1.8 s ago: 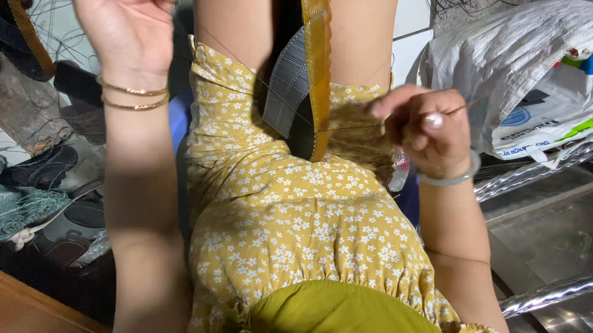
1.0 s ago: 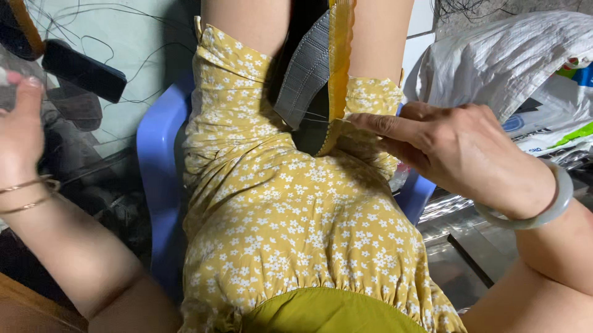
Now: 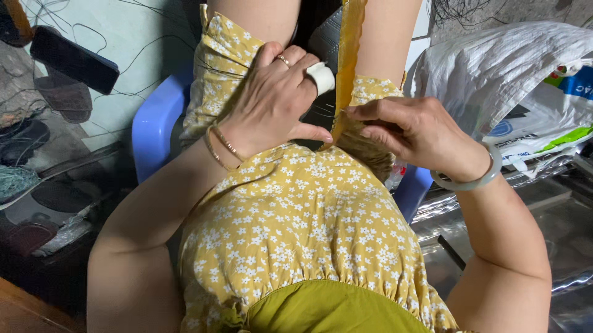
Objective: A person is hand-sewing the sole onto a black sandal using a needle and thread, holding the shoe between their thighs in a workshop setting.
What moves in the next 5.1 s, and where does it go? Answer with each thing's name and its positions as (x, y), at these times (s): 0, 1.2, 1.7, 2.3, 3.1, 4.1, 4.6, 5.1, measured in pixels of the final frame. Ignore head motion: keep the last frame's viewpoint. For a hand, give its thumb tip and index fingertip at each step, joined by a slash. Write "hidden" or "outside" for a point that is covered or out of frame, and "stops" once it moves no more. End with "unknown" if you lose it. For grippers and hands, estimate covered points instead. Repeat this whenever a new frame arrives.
black sandal with tan sole: (337, 60) (340, 67) (340, 67) (340, 67) (340, 67) (342, 55) (350, 66) (350, 66)
sewing awl with wooden handle: (371, 120) (418, 194) (391, 131) (452, 102) (440, 119) (386, 118) (373, 118) (380, 116)
black sewing thread: (227, 74) (302, 100) (345, 119) (311, 129) (359, 124) (234, 74) (247, 95) (328, 111)
left hand: (332, 149)/(314, 88) (265, 83)/(264, 103) (326, 129)/(343, 96) (257, 154)/(245, 158) (339, 144)/(301, 146) (339, 143)/(313, 93) (334, 170)/(332, 153) (322, 143)/(337, 90)
right hand: (364, 137)/(354, 121) (429, 198)/(412, 197) (372, 133)/(359, 137) (435, 103)/(431, 83) (406, 109)/(416, 105) (385, 133)/(353, 105) (367, 128)/(375, 116) (377, 129)/(354, 91)

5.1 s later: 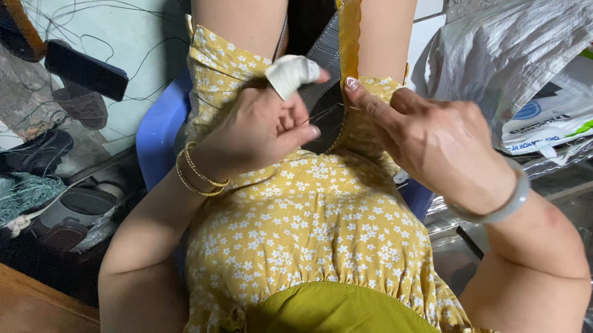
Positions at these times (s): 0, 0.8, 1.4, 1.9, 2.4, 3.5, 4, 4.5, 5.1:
black sandal with tan sole: (332, 69) (332, 69) (332, 69) (332, 69) (332, 69) (324, 59) (333, 48) (326, 62) (326, 56)
sewing awl with wooden handle: (375, 115) (393, 122) (415, 127) (394, 123) (453, 131) (384, 112) (376, 109) (369, 111) (490, 133)
black sewing thread: (320, 113) (268, 89) (330, 112) (260, 56) (260, 94) (210, 124) (215, 112) (230, 107) (371, 109)
left hand: (316, 145)/(327, 91) (251, 88)/(216, 58) (301, 130)/(309, 105) (174, 11)/(189, 8) outside/(217, 21) (341, 142)/(306, 97) (344, 131)/(316, 83) (326, 163)/(336, 143) (331, 112)/(349, 76)
right hand: (374, 127)/(346, 90) (367, 147)/(390, 134) (425, 137)/(410, 103) (371, 122)/(379, 112) (465, 92)/(456, 127) (390, 137)/(353, 101) (368, 121)/(344, 105) (360, 121)/(358, 95) (488, 144)/(437, 116)

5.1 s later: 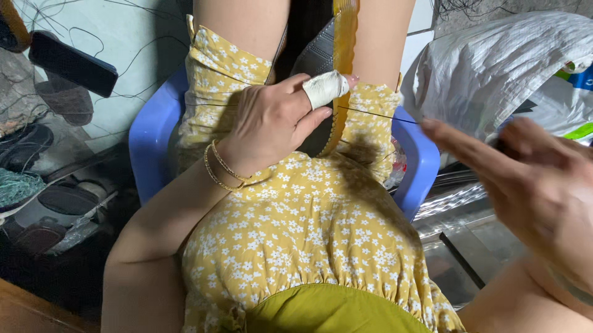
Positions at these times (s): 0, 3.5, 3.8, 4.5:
black sandal with tan sole: (329, 60) (333, 67) (320, 75) (316, 68)
sewing awl with wooden handle: (482, 141) hidden outside (378, 123)
black sewing thread: (371, 114) (183, 87) (201, 89) (204, 117)
left hand: (331, 115)/(350, 81) (313, 74)/(291, 57) (301, 99)/(278, 105) (330, 153)/(291, 120)

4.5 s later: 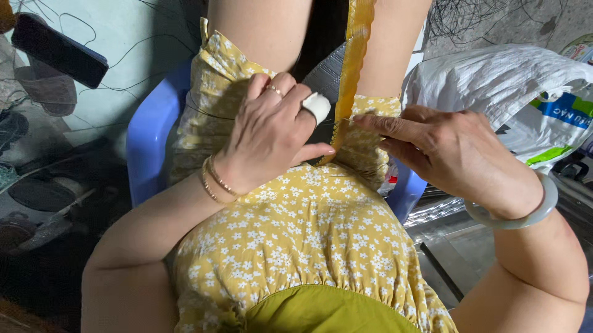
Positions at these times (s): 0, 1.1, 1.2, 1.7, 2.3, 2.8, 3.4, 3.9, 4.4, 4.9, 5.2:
black sandal with tan sole: (335, 74) (346, 73) (357, 80) (357, 80) (357, 80) (357, 80) (357, 80) (357, 80) (329, 74) (345, 61) (330, 70)
sewing awl with wooden handle: (385, 131) (370, 118) (367, 116) (370, 119) (415, 191) (388, 132) (434, 115) (415, 161) (403, 80) outside outside
black sewing thread: (213, 114) (228, 86) (262, 106) (321, 112) (356, 116) (337, 108) (331, 118) (261, 74) (231, 85) (237, 69) (315, 116)
left hand: (335, 158)/(301, 123) (317, 125)/(309, 137) (338, 205)/(340, 181) (311, 134)/(307, 108) (298, 97)/(328, 87) (314, 130)/(311, 132) (275, 110)/(293, 112) outside (27, 44)/(68, 92) (340, 131)/(308, 129) (296, 135)/(273, 133)
right hand: (387, 148)/(360, 118) (367, 128)/(359, 115) (367, 126)/(374, 126) (364, 124)/(352, 90) (417, 204)/(391, 161) (372, 139)/(342, 115) (403, 117)/(399, 95) (424, 124)/(421, 159) outside/(403, 2) (376, 20)/outside (345, 11)/outside

